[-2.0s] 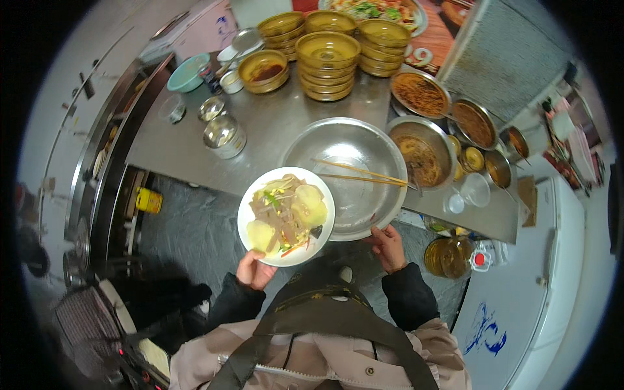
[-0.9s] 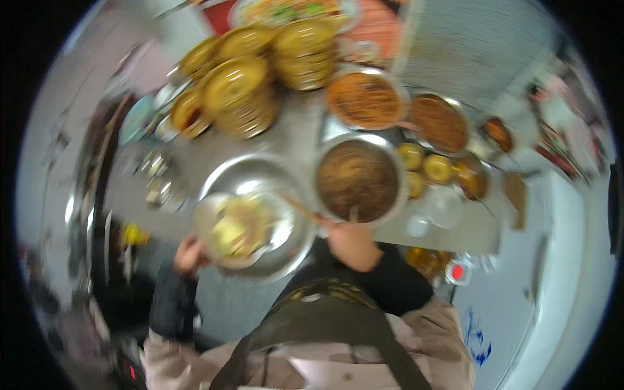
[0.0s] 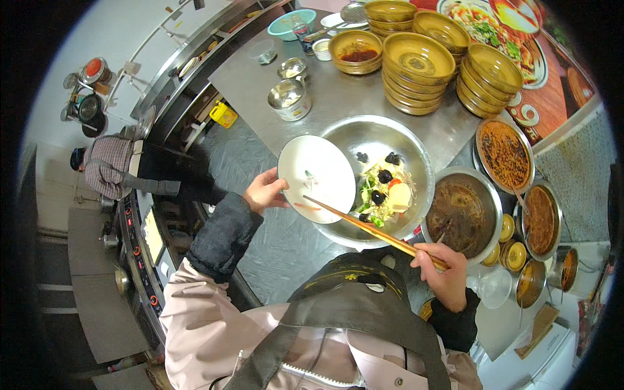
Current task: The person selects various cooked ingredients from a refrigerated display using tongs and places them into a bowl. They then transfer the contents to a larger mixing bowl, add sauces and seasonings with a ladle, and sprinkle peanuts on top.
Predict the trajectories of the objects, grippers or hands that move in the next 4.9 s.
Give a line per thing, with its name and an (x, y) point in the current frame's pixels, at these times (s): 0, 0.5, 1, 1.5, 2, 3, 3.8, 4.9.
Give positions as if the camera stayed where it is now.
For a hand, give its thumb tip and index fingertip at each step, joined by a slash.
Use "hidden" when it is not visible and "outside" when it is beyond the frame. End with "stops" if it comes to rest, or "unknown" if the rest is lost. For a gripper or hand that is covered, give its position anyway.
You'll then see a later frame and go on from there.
white plate: (316, 179) (319, 179) (322, 187) (300, 179) (282, 153) (316, 132) stops
large steel mixing bowl: (372, 181) (372, 181) (372, 181) (372, 181) (372, 181) (377, 186) (501, 221) (514, 268)
wooden chopsticks: (375, 232) (393, 225) (405, 246) (414, 234) (408, 223) (408, 237) (527, 326) (527, 326)
left hand: (287, 184)/(290, 171) (294, 188)/(296, 169) (295, 193)/(299, 172) (271, 191)/(274, 176) (271, 172)/(276, 170) (330, 224)/(341, 225) (435, 265)/(444, 265) (457, 297)/(456, 297)
right hand: (423, 254)/(419, 247) (430, 256)/(427, 254) (436, 270)/(434, 266) (451, 263)/(451, 262) (453, 252)/(455, 253) (410, 263)/(415, 261) (546, 308)/(544, 306) (555, 294)/(552, 289)

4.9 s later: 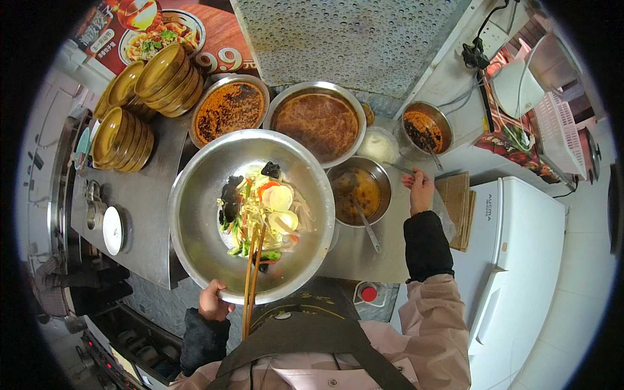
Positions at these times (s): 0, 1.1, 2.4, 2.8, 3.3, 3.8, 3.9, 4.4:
large steel mixing bowl: (253, 216) (253, 222) (256, 221) (257, 221) (256, 221) (266, 213) (268, 212) (281, 197)
thin-handled steel ladle: (395, 166) (393, 166) (394, 167) (400, 154) (396, 162) (404, 160) stops
left hand: (222, 283)/(230, 281) (224, 287)/(232, 287) (227, 286)/(234, 287) (222, 282)/(236, 287) (225, 281)/(236, 288) (232, 276)/(236, 273) (233, 274)/(237, 271) (246, 255)/(247, 254)
right hand: (418, 169)/(411, 167) (412, 170)/(405, 169) (419, 176)/(411, 172) (418, 175)/(415, 166) (421, 175)/(414, 171) (432, 174)/(425, 170) (433, 176)/(425, 170) (443, 176)/(434, 171)

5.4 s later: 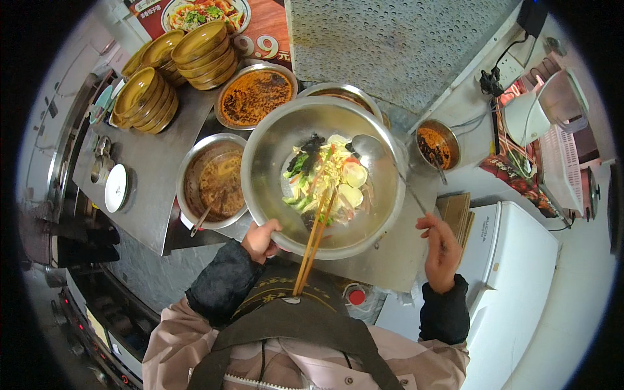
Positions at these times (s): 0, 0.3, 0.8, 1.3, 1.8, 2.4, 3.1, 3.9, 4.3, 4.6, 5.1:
large steel mixing bowl: (323, 177) (313, 173) (291, 173) (297, 175) (308, 177) (311, 178) (247, 179) (217, 198) (217, 201) (220, 200) (231, 200)
thin-handled steel ladle: (398, 175) (426, 159) (410, 165) (411, 172) (431, 163) (377, 175) (412, 165) (410, 177) stops
flat-handled steel ladle: (377, 224) (377, 224) (377, 224) (377, 224) (377, 224) (377, 224) (377, 224) (365, 210) (361, 223) (378, 216) (367, 210)
left hand: (278, 223)/(279, 222) (265, 221)/(267, 222) (247, 227)/(251, 227) (252, 225)/(256, 227) (264, 226)/(266, 224) (270, 227)/(273, 227) (213, 241)/(221, 240) (189, 259)/(198, 258) (189, 259)/(198, 259) (189, 257)/(200, 259) (197, 257)/(206, 257)
right hand: (434, 229)/(430, 216) (474, 201)/(463, 192) (420, 185)/(419, 178) (438, 190)/(430, 186) (468, 194)/(458, 187) (420, 222)/(412, 209) (429, 183)/(425, 177) (373, 207)/(376, 201) (376, 225)/(376, 219) (397, 217)/(390, 214) (390, 222)/(385, 216)

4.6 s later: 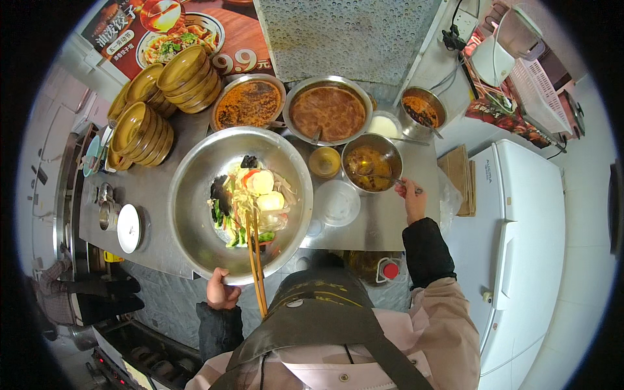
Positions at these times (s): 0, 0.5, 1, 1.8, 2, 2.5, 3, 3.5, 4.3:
large steel mixing bowl: (241, 206) (252, 202) (263, 198) (270, 194) (280, 192) (300, 192) (281, 187) (180, 211) (159, 208)
flat-handled steel ladle: (392, 178) (380, 178) (388, 176) (396, 174) (405, 163) (367, 174) (369, 163) (408, 165) (400, 186)
left hand: (223, 268)/(234, 268) (232, 266)/(240, 264) (239, 259)/(245, 256) (246, 252)/(250, 248) (256, 248)/(256, 243) (274, 243)/(278, 244) (268, 242)/(273, 243) (190, 261)/(199, 258) (160, 249)/(170, 248)
right hand: (407, 180)/(400, 179) (402, 185)/(396, 182) (417, 191)/(410, 187) (427, 187)/(418, 184) (449, 186)/(438, 180) (399, 245)/(388, 232) (426, 204)/(413, 194) (434, 179)/(429, 174) (365, 213)/(366, 213)

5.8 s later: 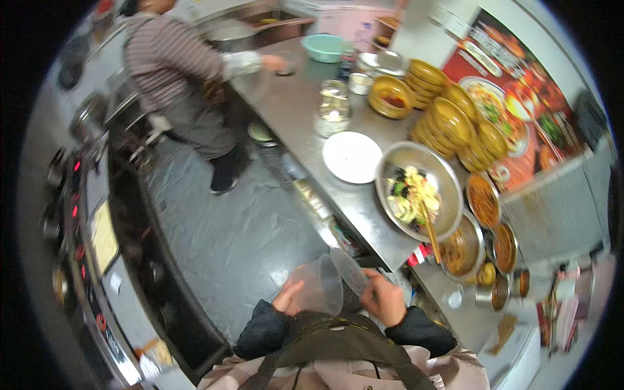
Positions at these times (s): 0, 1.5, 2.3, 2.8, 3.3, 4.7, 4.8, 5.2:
clear plastic container: (318, 286) (465, 321) hidden hidden hidden hidden hidden hidden
left hand: (301, 283)/(301, 266) (447, 325)/(446, 333) (224, 315)/(233, 324) (130, 228)/(136, 235) (116, 156)/(116, 160) (181, 40)/(185, 38) (186, 36)/(189, 34) (220, 21)/(215, 24)
right hand: (366, 293)/(372, 287) (467, 339)/(470, 338) (310, 272)/(309, 271) (176, 178)/(178, 181) (155, 123)/(156, 127) (281, 56)/(282, 58) (289, 50)/(290, 52) (319, 44)/(321, 47)

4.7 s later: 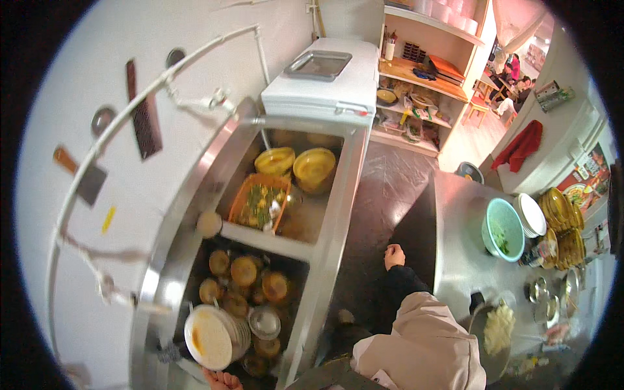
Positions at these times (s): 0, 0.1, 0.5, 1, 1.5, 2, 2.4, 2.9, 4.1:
knotted sheer curtain: (511, 29) (511, 29) (511, 29) (511, 29) (511, 29) (506, 49) hidden hidden (561, 126)
left hand: (211, 376)/(209, 364) (203, 357)/(203, 350) (210, 253)/(213, 272) (286, 102)/(290, 110) (364, 69)/(365, 73) (449, 80)/(446, 80) (489, 102)/(486, 100) (502, 130)/(503, 130) (545, 187)/(541, 191)
right hand: (390, 248)/(389, 248) (389, 228)/(388, 229) (407, 185)/(408, 187) (419, 137)/(418, 139) (476, 119)/(475, 121) (495, 65)/(502, 62) (520, 133)/(519, 135) (532, 165)/(534, 167) (534, 155)/(535, 163)

